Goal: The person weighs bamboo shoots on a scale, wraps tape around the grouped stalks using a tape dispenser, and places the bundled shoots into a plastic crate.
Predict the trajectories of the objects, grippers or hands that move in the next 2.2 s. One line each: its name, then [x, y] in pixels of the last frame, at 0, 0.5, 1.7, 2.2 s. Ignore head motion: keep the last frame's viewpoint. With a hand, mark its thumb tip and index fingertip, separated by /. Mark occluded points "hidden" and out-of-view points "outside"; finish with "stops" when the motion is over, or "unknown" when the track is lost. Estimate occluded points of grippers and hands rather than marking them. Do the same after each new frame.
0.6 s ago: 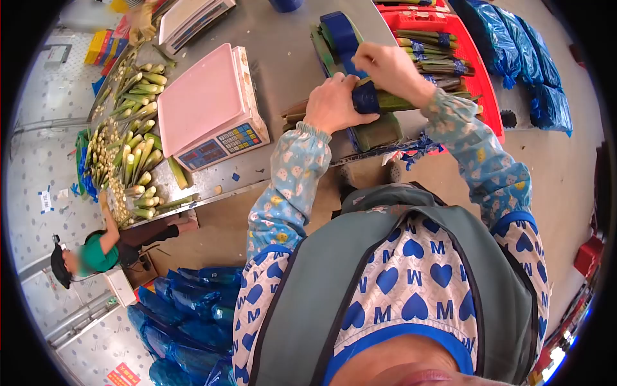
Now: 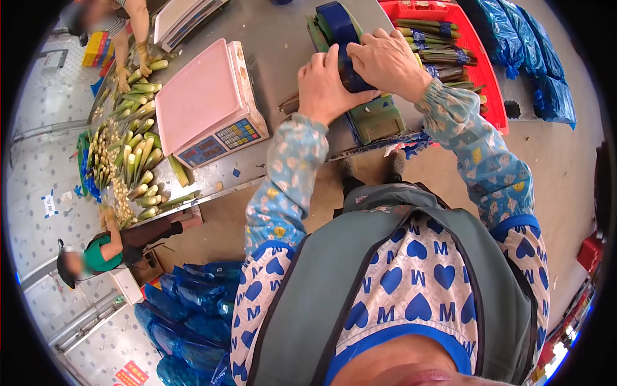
left hand: [373, 97]/[344, 59] [376, 97]/[350, 64] [380, 93]/[352, 67] [378, 83]/[353, 45]
right hand: [357, 54]/[359, 53] [358, 50]/[359, 48] [368, 61]/[376, 56] [354, 46]/[363, 47]

